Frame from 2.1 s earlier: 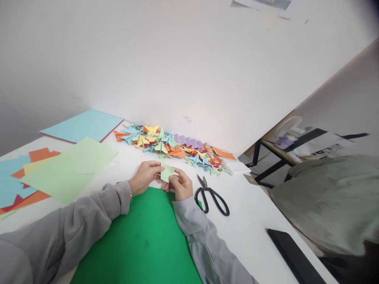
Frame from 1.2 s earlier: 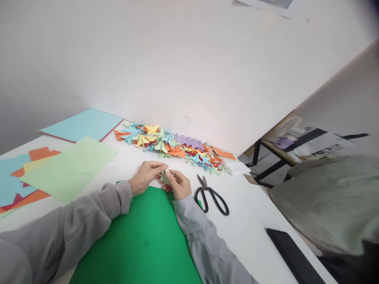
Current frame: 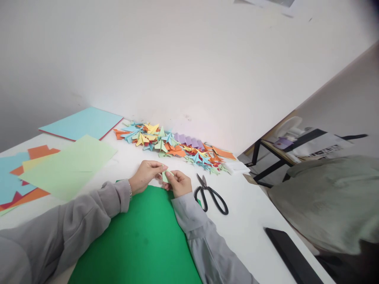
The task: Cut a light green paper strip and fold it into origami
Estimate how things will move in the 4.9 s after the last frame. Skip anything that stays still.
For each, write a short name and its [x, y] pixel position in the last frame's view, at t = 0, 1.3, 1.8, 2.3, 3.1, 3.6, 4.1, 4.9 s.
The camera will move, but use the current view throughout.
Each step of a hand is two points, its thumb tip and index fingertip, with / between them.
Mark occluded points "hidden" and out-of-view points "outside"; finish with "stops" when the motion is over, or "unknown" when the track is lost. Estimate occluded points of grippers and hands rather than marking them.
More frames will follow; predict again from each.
right hand: [166, 171]/[166, 175] [169, 169]/[167, 178] [168, 169]/[167, 177] [167, 171]/[167, 177] [169, 170]/[169, 177] [170, 171]/[168, 175] [171, 170]/[170, 174] [175, 170]/[171, 176]

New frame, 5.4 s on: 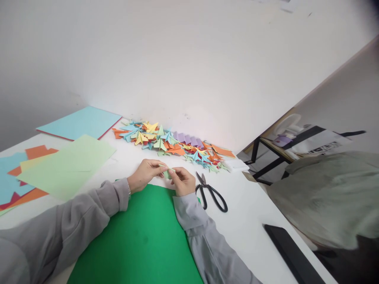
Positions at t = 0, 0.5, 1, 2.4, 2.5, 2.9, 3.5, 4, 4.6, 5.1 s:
left hand: [169, 168]/[169, 171] [169, 169]/[169, 171] [169, 172]/[168, 173] [169, 171]/[167, 173] [169, 171]/[167, 172] [168, 167]/[167, 170] [169, 171]/[167, 171] [166, 169]/[165, 171] [170, 173]/[165, 177] [170, 177]/[170, 178]

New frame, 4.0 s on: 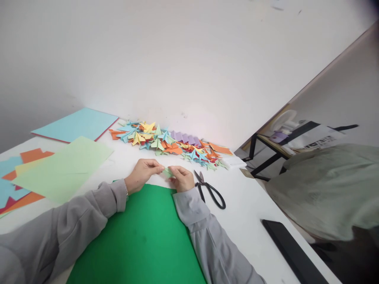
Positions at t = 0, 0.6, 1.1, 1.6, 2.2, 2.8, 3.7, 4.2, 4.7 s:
small light green origami paper: [167, 172] [168, 177] [172, 174] [174, 169] [176, 172] [176, 172] [172, 177] [172, 176] [168, 169]
left hand: [165, 168]/[164, 170] [168, 172]/[164, 176] [169, 176]/[169, 178] [169, 175]/[169, 176] [171, 180]/[168, 188] [171, 178]/[168, 187] [171, 178]/[168, 188] [170, 178]/[168, 187] [167, 168]/[170, 168]

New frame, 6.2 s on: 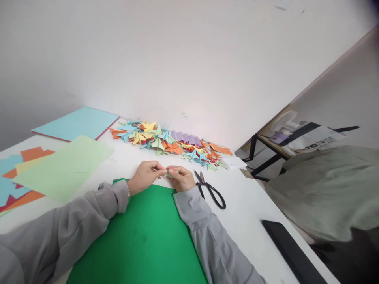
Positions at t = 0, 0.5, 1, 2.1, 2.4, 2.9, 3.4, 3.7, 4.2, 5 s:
right hand: [169, 171]/[172, 170] [171, 170]/[174, 169] [170, 170]/[173, 169] [173, 167]/[172, 168] [173, 166]/[171, 167] [166, 172]/[168, 171] [175, 163]/[169, 166] [174, 163]/[168, 166] [169, 168]/[168, 167] [169, 168]/[171, 167]

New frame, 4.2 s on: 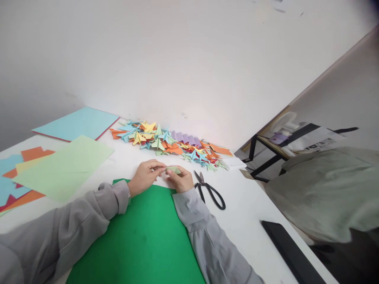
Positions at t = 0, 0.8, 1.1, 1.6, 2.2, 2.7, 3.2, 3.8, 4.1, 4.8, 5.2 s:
small light green origami paper: [173, 170] [172, 168] [169, 167] [169, 168] [167, 172] [166, 173] stops
left hand: [167, 169]/[168, 168] [169, 174]/[165, 173] [168, 169]/[163, 169] [168, 175]/[163, 176] [168, 170]/[164, 168] stops

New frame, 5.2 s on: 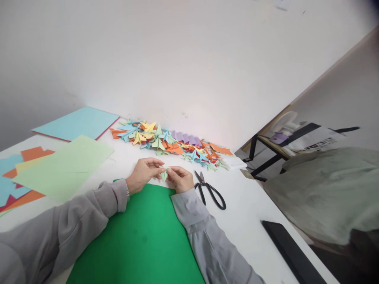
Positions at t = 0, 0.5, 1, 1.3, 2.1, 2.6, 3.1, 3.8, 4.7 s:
left hand: [168, 170]/[165, 165] [168, 168]/[167, 169] [168, 170]/[166, 173] [167, 167]/[165, 172] [169, 171]/[166, 175] [170, 172]/[166, 174] [171, 176]/[167, 179] [169, 169]/[166, 175] [169, 171]/[169, 175]
right hand: [168, 169]/[168, 168] [169, 170]/[169, 168] [169, 170]/[169, 171] [171, 168]/[170, 170] [169, 171]/[170, 175] stops

